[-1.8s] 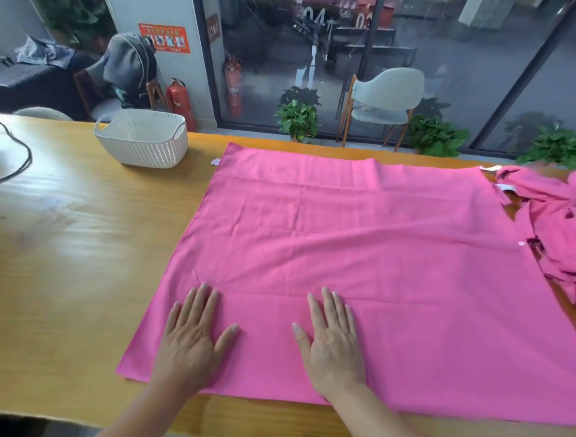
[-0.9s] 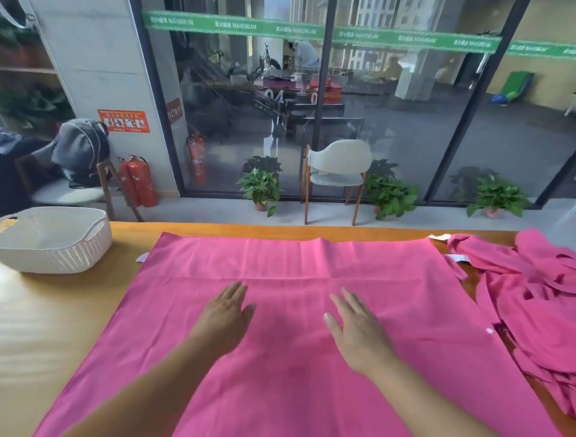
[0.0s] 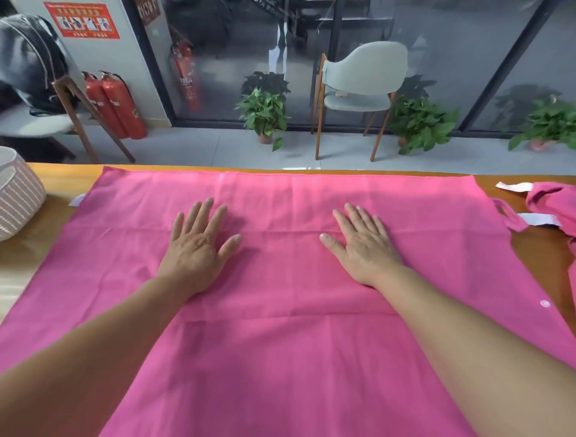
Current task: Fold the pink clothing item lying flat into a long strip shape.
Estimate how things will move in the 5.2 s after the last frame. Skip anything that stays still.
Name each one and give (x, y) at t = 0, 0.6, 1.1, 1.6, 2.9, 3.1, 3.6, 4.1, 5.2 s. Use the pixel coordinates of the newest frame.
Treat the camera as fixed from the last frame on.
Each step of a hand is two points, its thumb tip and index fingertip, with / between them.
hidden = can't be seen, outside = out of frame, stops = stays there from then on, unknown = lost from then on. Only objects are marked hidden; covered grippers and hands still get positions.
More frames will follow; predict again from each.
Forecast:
pink cloth garment: (288, 311) (288, 311) (288, 311) (288, 311) (288, 311) (288, 311) (288, 311) (288, 311) (298, 353)
left hand: (236, 236)/(221, 204) (294, 426)/(277, 349) outside/(279, 423) outside outside/(369, 339) (408, 414)/(358, 353) outside/(377, 353) outside outside
right hand: (325, 236)/(337, 209) (346, 401)/(364, 324) outside/(351, 415) outside (401, 349)/(413, 295) (509, 324)/(536, 299) (571, 418)/outside outside outside

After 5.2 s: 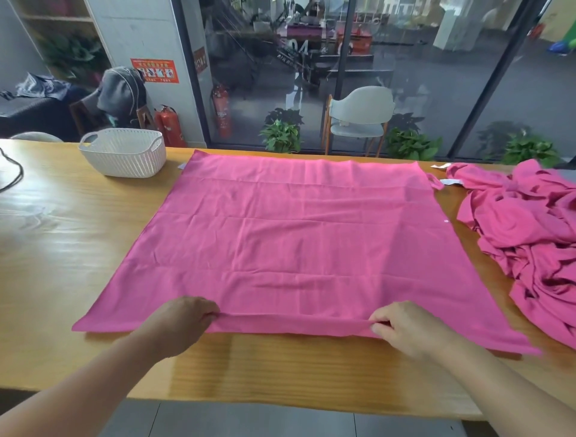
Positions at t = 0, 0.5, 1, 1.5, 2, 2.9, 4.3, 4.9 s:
pink cloth garment: (304, 239) (301, 249) (303, 224) (299, 216) (296, 211) (296, 225) (212, 240) (199, 250)
left hand: (215, 312)/(222, 314) (216, 254)/(220, 259) (243, 158)/(240, 166) (257, 161)/(253, 165) (257, 156)/(250, 161) (294, 223)/(283, 212) (155, 222)/(149, 232) (130, 243)/(119, 258)
right hand: (372, 327)/(374, 336) (364, 257)/(362, 263) (352, 170)/(357, 179) (336, 170)/(343, 173) (338, 163)/(343, 168) (303, 213)/(311, 214) (170, 193)/(174, 197) (169, 188)/(176, 195)

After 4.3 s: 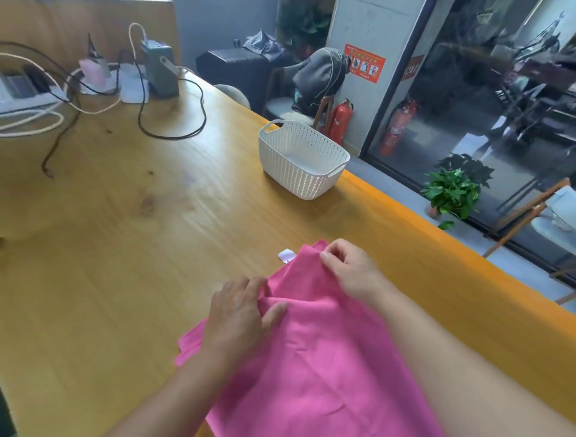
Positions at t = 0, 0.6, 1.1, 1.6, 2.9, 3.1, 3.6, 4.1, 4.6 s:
pink cloth garment: (337, 369) (311, 358) (303, 355) (303, 359) (314, 359) (322, 374) (338, 384) (356, 402) outside
left hand: (284, 300)/(269, 292) (240, 300)/(219, 317) (205, 295)/(195, 305) (196, 327)/(183, 335) (263, 317)/(246, 281) (277, 313)/(263, 273) (324, 259)/(335, 249) (344, 258)/(349, 246) (417, 357)/(395, 304)
right hand: (321, 254)/(323, 263) (321, 236)/(322, 247) (313, 231)/(320, 245) (313, 232)/(321, 243) (297, 251)/(308, 222) (271, 287)/(278, 255) (375, 297)/(379, 295) (392, 289)/(391, 289) (427, 376)/(438, 352)

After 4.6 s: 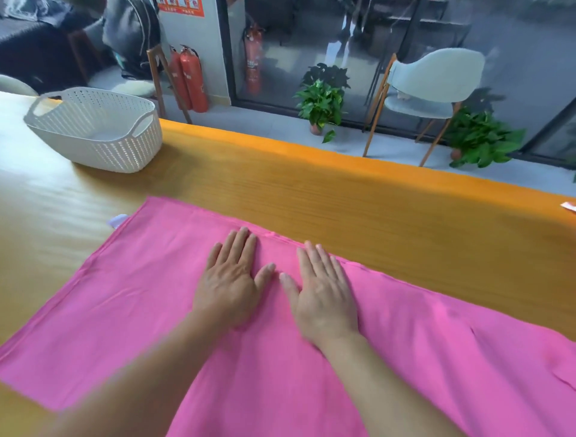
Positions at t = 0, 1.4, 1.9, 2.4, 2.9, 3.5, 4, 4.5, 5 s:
pink cloth garment: (288, 351) (405, 416) (415, 411) (436, 397) (419, 372) (405, 367) (444, 374) (432, 391) (414, 389)
left hand: (270, 265)/(251, 230) (509, 383)/(515, 369) (548, 398)/(537, 398) (569, 346)/(556, 331) (474, 304)/(465, 303) (475, 288)/(459, 280) outside/(539, 323) (534, 394)/(489, 328) outside/(534, 376)
right hand: (286, 275)/(300, 250) (557, 423)/(559, 429) outside outside outside outside outside outside outside

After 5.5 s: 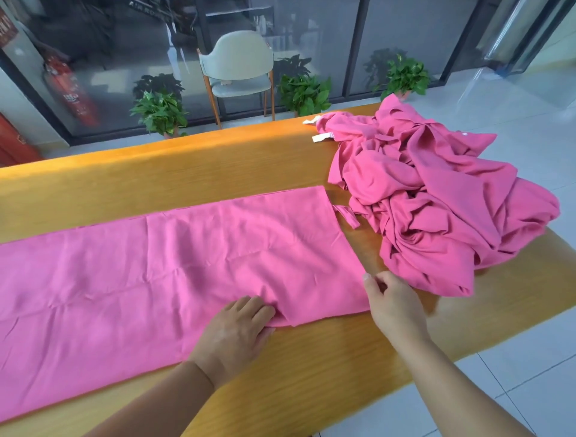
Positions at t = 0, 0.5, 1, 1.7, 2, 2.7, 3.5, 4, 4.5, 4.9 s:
pink cloth garment: (157, 288) (160, 288) (161, 288) (166, 292) (166, 292) (170, 295) (190, 292) stops
left hand: (272, 328)/(271, 319) (275, 328)/(277, 326) (280, 332)/(278, 339) (286, 333)/(284, 336) (286, 334)/(285, 335) (303, 351)/(292, 350) (288, 265)/(277, 234) (297, 230)/(286, 203) (224, 227)/(218, 208) (181, 262)/(168, 241)
right hand: (367, 275)/(369, 286) (373, 292)/(375, 313) (383, 304)/(379, 295) (375, 305)/(377, 303) (371, 303)/(372, 306) (389, 287)/(389, 278) (305, 253)/(321, 227) (303, 213)/(315, 194) (261, 223)/(275, 201) (190, 262)/(210, 238)

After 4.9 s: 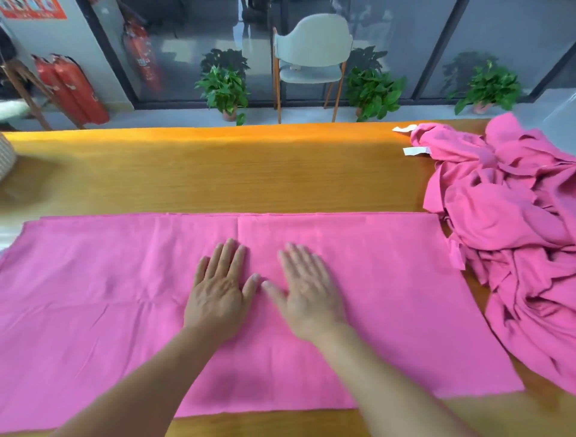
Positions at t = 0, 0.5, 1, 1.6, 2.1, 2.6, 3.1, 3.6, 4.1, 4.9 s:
pink cloth garment: (248, 302) (248, 302) (248, 293) (245, 256) (250, 249) (243, 244) (227, 246) (161, 289) (112, 292) (50, 307)
left hand: (255, 274)/(239, 243) (235, 300)/(230, 279) (188, 400)/(198, 393) (192, 208)/(186, 217) (202, 196)/(193, 205) (190, 192)/(185, 191) (124, 235)/(106, 212) outside outside outside
right hand: (268, 278)/(284, 249) (314, 299)/(319, 286) (259, 379)/(266, 388) (268, 204)/(276, 213) (267, 195)/(287, 202) (262, 185)/(279, 192) (194, 237)/(194, 204) (83, 299)/(112, 268) outside outside

